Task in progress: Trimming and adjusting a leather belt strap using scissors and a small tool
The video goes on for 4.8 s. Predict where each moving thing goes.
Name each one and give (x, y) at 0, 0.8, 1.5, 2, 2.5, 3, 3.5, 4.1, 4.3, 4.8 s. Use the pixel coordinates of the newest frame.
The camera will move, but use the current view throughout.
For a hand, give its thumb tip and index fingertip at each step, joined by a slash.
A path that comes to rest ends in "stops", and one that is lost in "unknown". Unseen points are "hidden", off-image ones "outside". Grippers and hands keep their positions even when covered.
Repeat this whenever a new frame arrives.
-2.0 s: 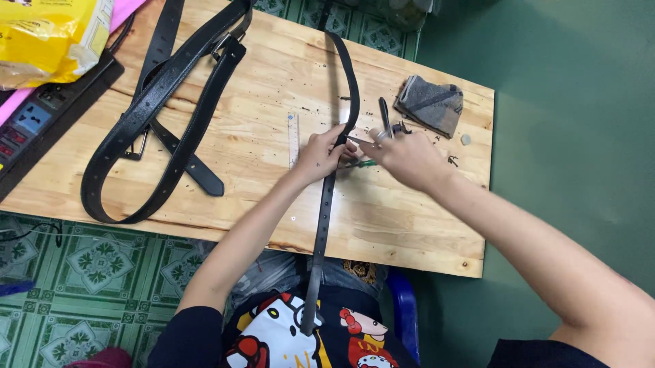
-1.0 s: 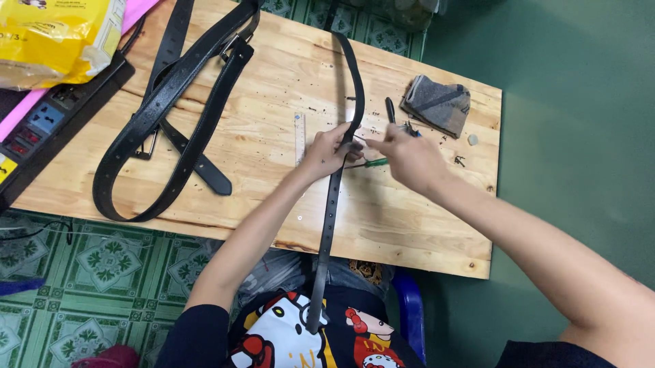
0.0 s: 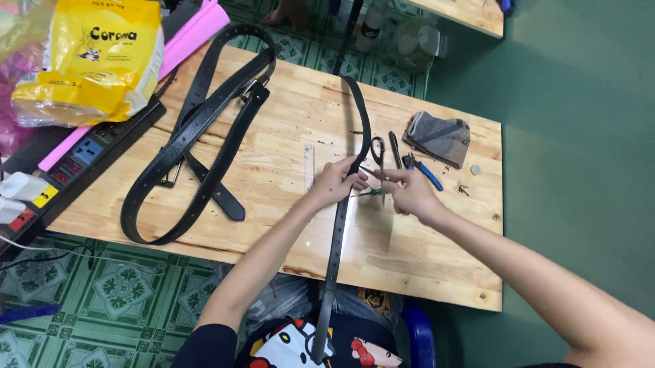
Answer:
black-handled scissors: (380, 175) (380, 185) (406, 176) (404, 178) (404, 179) (402, 179) stops
left hand: (362, 179)/(371, 158) (355, 178)/(362, 159) (355, 170)/(362, 150) (354, 163)/(356, 153) (354, 161)/(355, 157) (345, 156)/(355, 153) (355, 163)/(355, 155) (354, 166)/(359, 154) (359, 170)/(357, 153) (345, 158)/(356, 155)
right hand: (383, 184)/(377, 174) (399, 186)/(381, 182) (410, 186)/(406, 174) (405, 187)/(404, 172) (403, 187)/(403, 170) stops

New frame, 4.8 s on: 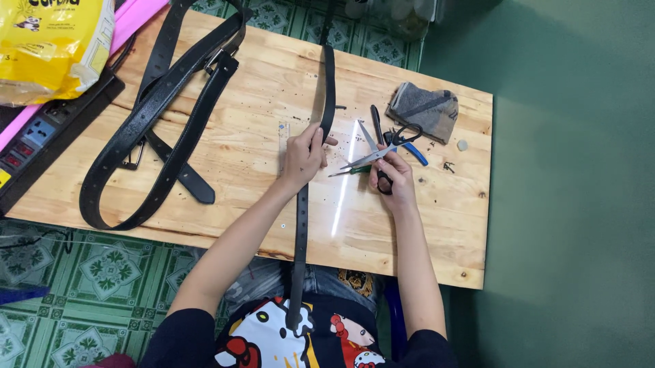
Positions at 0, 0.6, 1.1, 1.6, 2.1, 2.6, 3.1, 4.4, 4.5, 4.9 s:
left hand: (318, 132)/(331, 128) (330, 142)/(327, 117) (335, 139)/(333, 126) (325, 136)/(329, 141) (325, 137)/(330, 143) (324, 134)/(325, 144) (322, 136)/(326, 148) (331, 139)/(328, 142) stops

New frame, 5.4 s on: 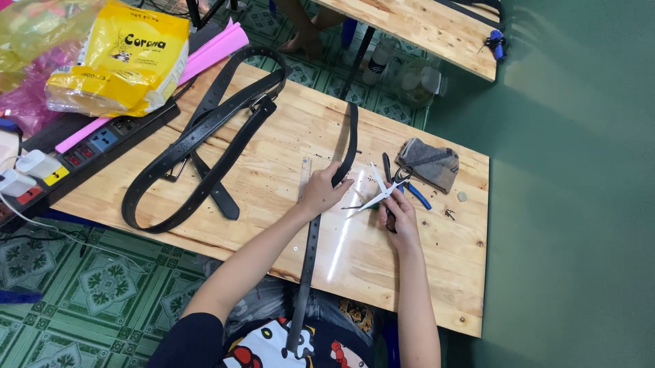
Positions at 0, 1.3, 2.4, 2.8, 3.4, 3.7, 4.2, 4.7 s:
black-handled scissors: (386, 193) (389, 193) (394, 187) (373, 196) (369, 197) (377, 199) (364, 199) (358, 199)
left hand: (350, 182)/(347, 173) (348, 184)/(346, 178) (346, 176)/(351, 173) (343, 177)/(350, 179) (346, 170)/(353, 170) (357, 184)/(358, 170) (362, 192)/(361, 171) (362, 192)/(358, 169)
right hand: (386, 200)/(384, 185) (388, 200)/(387, 185) (394, 197)/(398, 181) (371, 202)/(369, 191) (375, 205)/(368, 199) (383, 199)/(377, 193) (369, 203)/(371, 195) (362, 204)/(364, 197)

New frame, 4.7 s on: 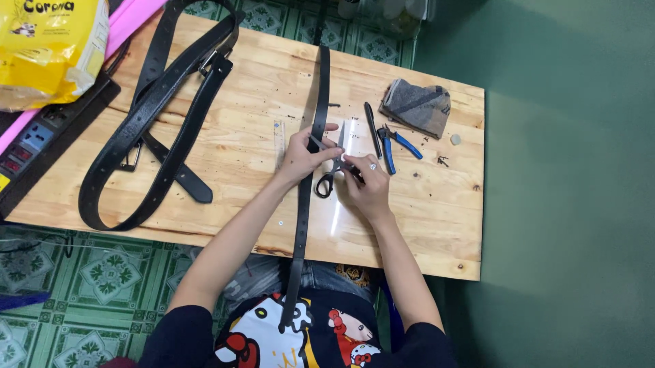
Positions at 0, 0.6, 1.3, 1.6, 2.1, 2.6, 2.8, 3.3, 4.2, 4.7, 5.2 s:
black leather belt strap: (313, 145) (311, 142) (303, 136) (306, 142) (304, 143) (304, 140) (304, 139) (304, 139) (305, 138) (308, 136) (310, 135)
black-handled scissors: (338, 162) (338, 156) (338, 152) (339, 155) (341, 155) (341, 154) (341, 153) (344, 154) (350, 153) (348, 152) (344, 155)
left hand: (343, 152)/(335, 126) (338, 143)/(330, 122) (332, 135)/(321, 121) (331, 138)/(321, 120) (324, 135)/(320, 121) (324, 134)/(320, 117) (324, 133)/(320, 118) (315, 130)/(322, 117) (299, 134)/(326, 124) (301, 131)/(327, 140) (306, 133)/(328, 124)
right hand: (343, 166)/(344, 159) (343, 165)/(346, 165) (337, 171)/(354, 166) (343, 173)/(355, 166) (349, 174)/(362, 168) (349, 172)/(362, 169) (351, 170)/(361, 168) (347, 173)/(365, 167) (355, 174)/(369, 166) (353, 172)/(367, 170) (350, 175)/(365, 174)

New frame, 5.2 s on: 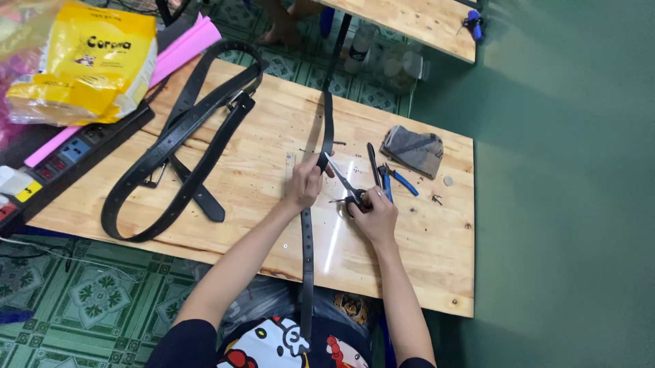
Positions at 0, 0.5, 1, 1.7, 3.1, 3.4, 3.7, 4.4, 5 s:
left hand: (318, 162)/(336, 157) (317, 159)/(331, 171) (329, 159)/(331, 163) (330, 160)/(329, 168) (332, 167)/(330, 155) (332, 175)/(328, 157) (328, 171)/(328, 155) (312, 166)/(331, 162) (308, 167)/(334, 160)

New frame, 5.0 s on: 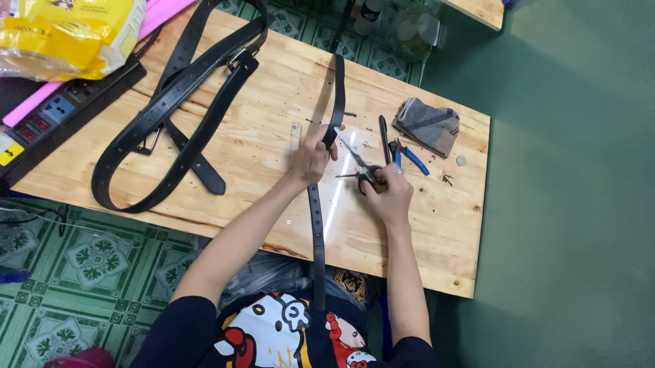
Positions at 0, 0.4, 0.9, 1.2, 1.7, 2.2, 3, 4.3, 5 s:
black-handled scissors: (359, 162) (363, 162) (359, 163) (363, 161) (363, 159) (359, 165) (361, 160) (351, 154) (347, 168)
left hand: (319, 140)/(347, 132) (321, 139)/(345, 134) (323, 138)/(345, 143) (322, 136)/(346, 135) (320, 136)/(343, 137) (320, 134)/(344, 131) (321, 134)/(344, 131) (341, 134)/(341, 128) (352, 149)/(347, 132)

